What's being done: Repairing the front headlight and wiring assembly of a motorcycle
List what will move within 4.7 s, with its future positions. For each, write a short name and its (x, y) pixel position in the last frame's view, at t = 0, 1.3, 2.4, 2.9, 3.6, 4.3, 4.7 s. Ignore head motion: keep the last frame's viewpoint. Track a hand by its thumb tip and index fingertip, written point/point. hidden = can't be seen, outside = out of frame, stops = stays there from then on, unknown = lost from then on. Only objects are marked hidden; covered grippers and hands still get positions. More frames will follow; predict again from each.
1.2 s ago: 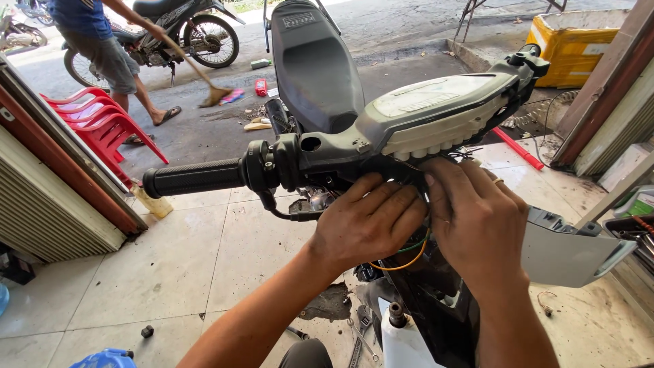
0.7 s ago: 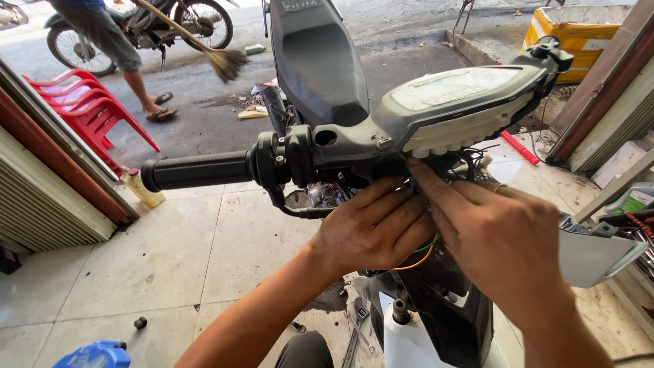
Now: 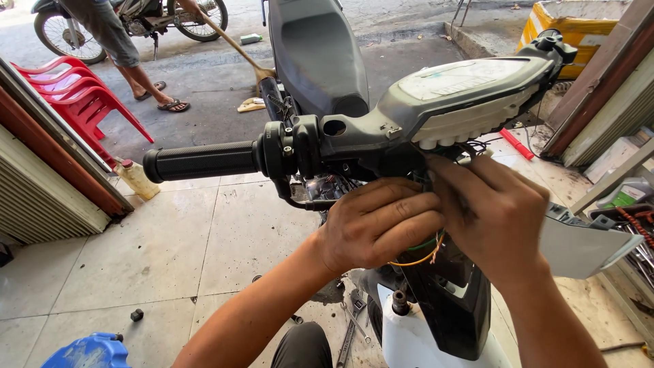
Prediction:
bundle of coloured headlight wires: (433, 233) (441, 210) (449, 207) (440, 203) (440, 232) (440, 202) (429, 179)
left hand: (430, 218)/(435, 214) (481, 122)/(482, 163) (505, 101)/(489, 132) (507, 107)/(511, 105) (599, 91)/(614, 100) (429, 179)/(428, 166) (468, 225)/(455, 200)
right hand: (437, 173)/(432, 160) (410, 227)/(415, 239) (470, 187)/(460, 182) (445, 182)/(443, 192) (452, 190)/(464, 193) (462, 165)/(449, 155) (438, 152)/(437, 151)

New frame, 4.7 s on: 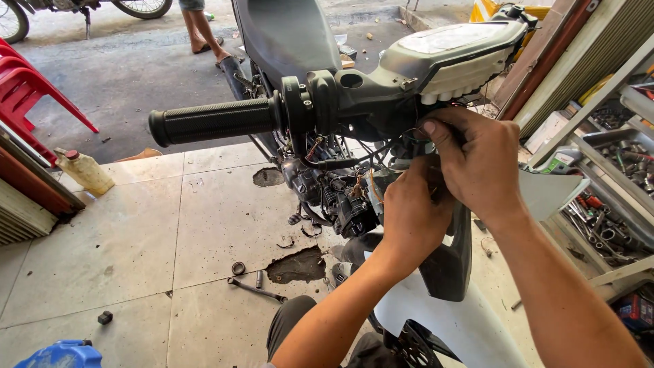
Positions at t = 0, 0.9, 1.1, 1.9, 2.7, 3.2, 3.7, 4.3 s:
bundle of coloured headlight wires: (417, 148) (429, 140) (432, 141) (425, 147) (428, 160) (429, 158) (428, 151) (432, 160)
left hand: (451, 188)/(438, 167) (466, 166)/(464, 149) (461, 161)/(460, 163) (468, 189)/(452, 175) (449, 190)/(443, 178) (444, 185)/(432, 164) (440, 173)/(412, 130) (411, 167)/(412, 138)
right hand: (427, 122)/(424, 121) (473, 128)/(449, 119) (487, 119)/(454, 123) (453, 126)/(435, 130) (430, 161)/(433, 139) (430, 132)/(435, 139) (427, 112)/(435, 125) (425, 127)/(429, 131)

